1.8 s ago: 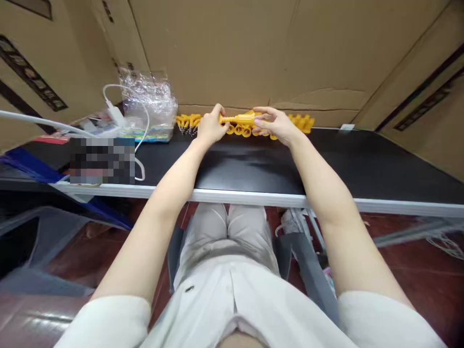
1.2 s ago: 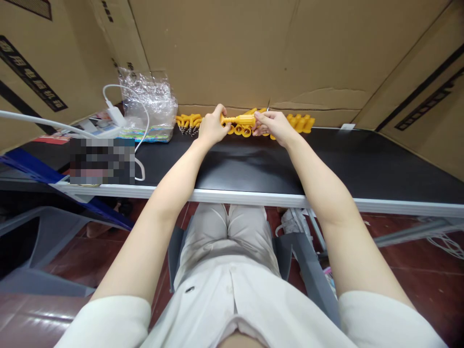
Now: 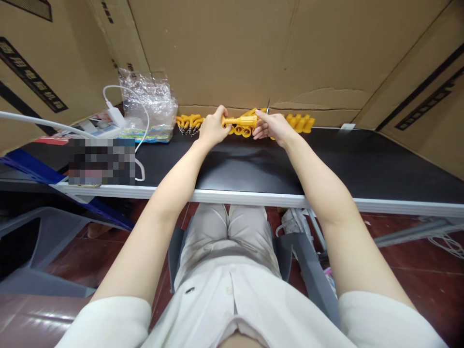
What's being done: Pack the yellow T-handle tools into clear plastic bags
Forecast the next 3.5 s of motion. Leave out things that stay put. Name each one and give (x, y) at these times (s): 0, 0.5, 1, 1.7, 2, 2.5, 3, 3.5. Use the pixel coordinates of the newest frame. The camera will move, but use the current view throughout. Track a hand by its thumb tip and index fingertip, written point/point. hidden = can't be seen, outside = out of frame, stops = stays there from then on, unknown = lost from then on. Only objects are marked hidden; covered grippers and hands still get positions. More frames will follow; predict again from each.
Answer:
yellow T-handle corkscrew with sleeve: (242, 121) (242, 121) (242, 121) (242, 122) (242, 122) (261, 103) (276, 107) (265, 110)
left hand: (227, 127)/(230, 117) (226, 128)/(229, 117) (226, 128)/(229, 117) (226, 129)/(230, 117) (227, 129)/(230, 117) (235, 136)/(234, 118) (233, 140)/(233, 140) (234, 140)/(234, 141)
right hand: (249, 104)/(252, 121) (251, 100)/(251, 122) (243, 113)/(249, 123) (244, 110)/(250, 123) (245, 109)/(249, 122) (268, 95)/(266, 103) (267, 110)/(272, 99) (261, 121)/(261, 105)

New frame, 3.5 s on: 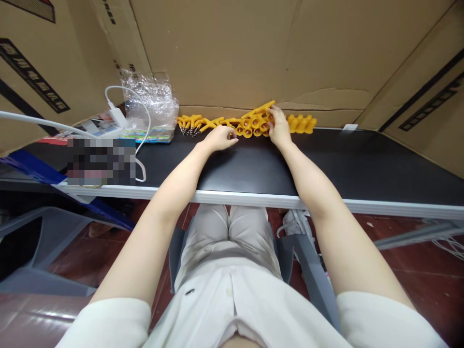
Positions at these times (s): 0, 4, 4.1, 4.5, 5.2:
left hand: (235, 140)/(235, 142) (201, 132)/(204, 130) (200, 130)/(205, 126) (208, 119)/(207, 115) (208, 114)/(208, 119)

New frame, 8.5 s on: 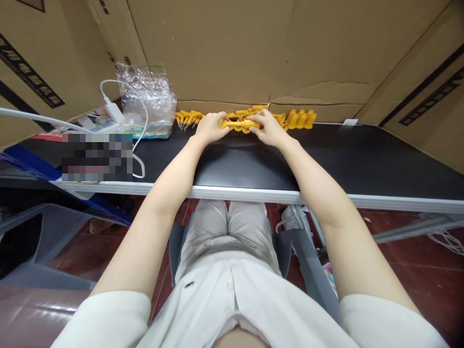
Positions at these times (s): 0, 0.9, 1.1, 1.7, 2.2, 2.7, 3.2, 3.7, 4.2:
yellow T-handle with metal screw: (231, 124) (230, 117) stops
yellow plastic corkscrew sleeve: (250, 123) (249, 117) (252, 117) stops
left hand: (226, 129)/(229, 121) (224, 125)/(229, 115) (226, 124)/(230, 113) (224, 123)/(228, 112) (229, 120)/(231, 109) stops
right hand: (243, 127)/(242, 120) (252, 109)/(257, 122) (261, 98)/(253, 123) (249, 110)/(254, 121) (260, 92)/(253, 119) (255, 91)/(257, 120) (256, 96)/(251, 114) (252, 101)/(252, 115) (263, 87)/(254, 112)

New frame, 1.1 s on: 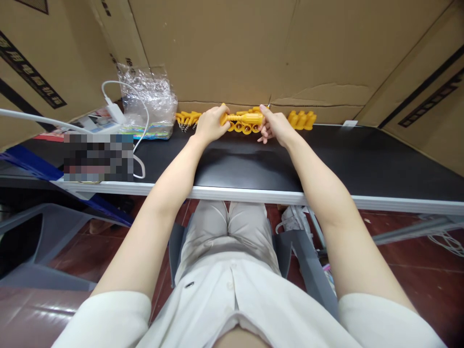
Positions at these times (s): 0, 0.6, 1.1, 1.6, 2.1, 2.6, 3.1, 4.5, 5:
right hand: (261, 100)/(253, 124) (249, 111)/(255, 122) (260, 94)/(253, 120) (256, 92)/(257, 122) (256, 98)/(251, 115) (252, 102)/(252, 116) (263, 89)/(254, 114) (249, 108)/(256, 118) (252, 112)/(256, 111)

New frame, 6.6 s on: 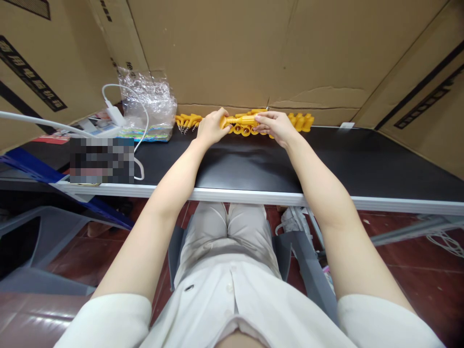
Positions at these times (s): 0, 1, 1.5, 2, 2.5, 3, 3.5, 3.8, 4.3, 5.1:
yellow T-handle with metal screw: (231, 120) (231, 119) (267, 95) (244, 93) (235, 115) (236, 114) (239, 114) (239, 114) hidden hidden
yellow plastic corkscrew sleeve: (248, 119) (249, 119) (288, 98) (255, 102) (248, 111) (242, 118) (244, 120) (244, 120) hidden hidden
yellow plastic corkscrew sleeve: hidden hidden hidden hidden hidden (288, 122) (289, 120) (289, 120) (292, 125) (294, 135)
left hand: (228, 128)/(230, 117) (230, 128)/(231, 115) (230, 135)/(231, 133) (231, 139)/(231, 140) stops
right hand: (250, 114)/(254, 117) (250, 116)/(255, 116) (274, 94)/(275, 99) (245, 106)/(246, 95) (236, 121)/(231, 118) (239, 118)/(236, 106) (292, 129)/(292, 113) (290, 129)/(292, 118) (293, 126)/(293, 119) (289, 132)/(293, 127)

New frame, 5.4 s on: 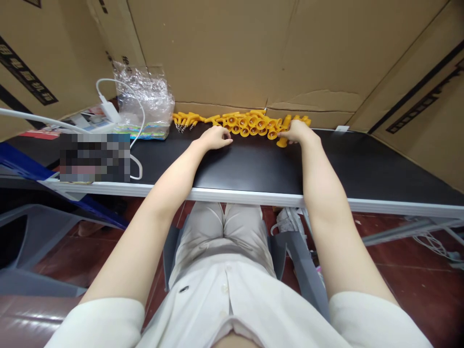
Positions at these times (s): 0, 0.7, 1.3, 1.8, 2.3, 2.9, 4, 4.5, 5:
yellow plastic corkscrew sleeve: (283, 139) (270, 140) (269, 139) (269, 139) (269, 139) (267, 139) (243, 133) (245, 130) (247, 125)
yellow T-handle with metal screw: hidden hidden (191, 120) (191, 120) (195, 116) (202, 103) (214, 106) (223, 122) (228, 124)
left hand: (230, 141)/(230, 143) (211, 119)/(193, 123) (201, 136)/(194, 122) (194, 137)/(197, 130) (199, 131)/(196, 118) (214, 98)/(203, 97) (203, 88)/(218, 106) (219, 109)/(223, 111) (230, 123)/(228, 118)
right hand: (277, 138)/(282, 136) (264, 139)/(269, 135) (262, 139)/(269, 134) (262, 140)/(269, 134) (264, 140)/(269, 134) (257, 144)/(266, 135) (243, 141)/(243, 134) (240, 138)/(243, 131) (245, 128)/(249, 123)

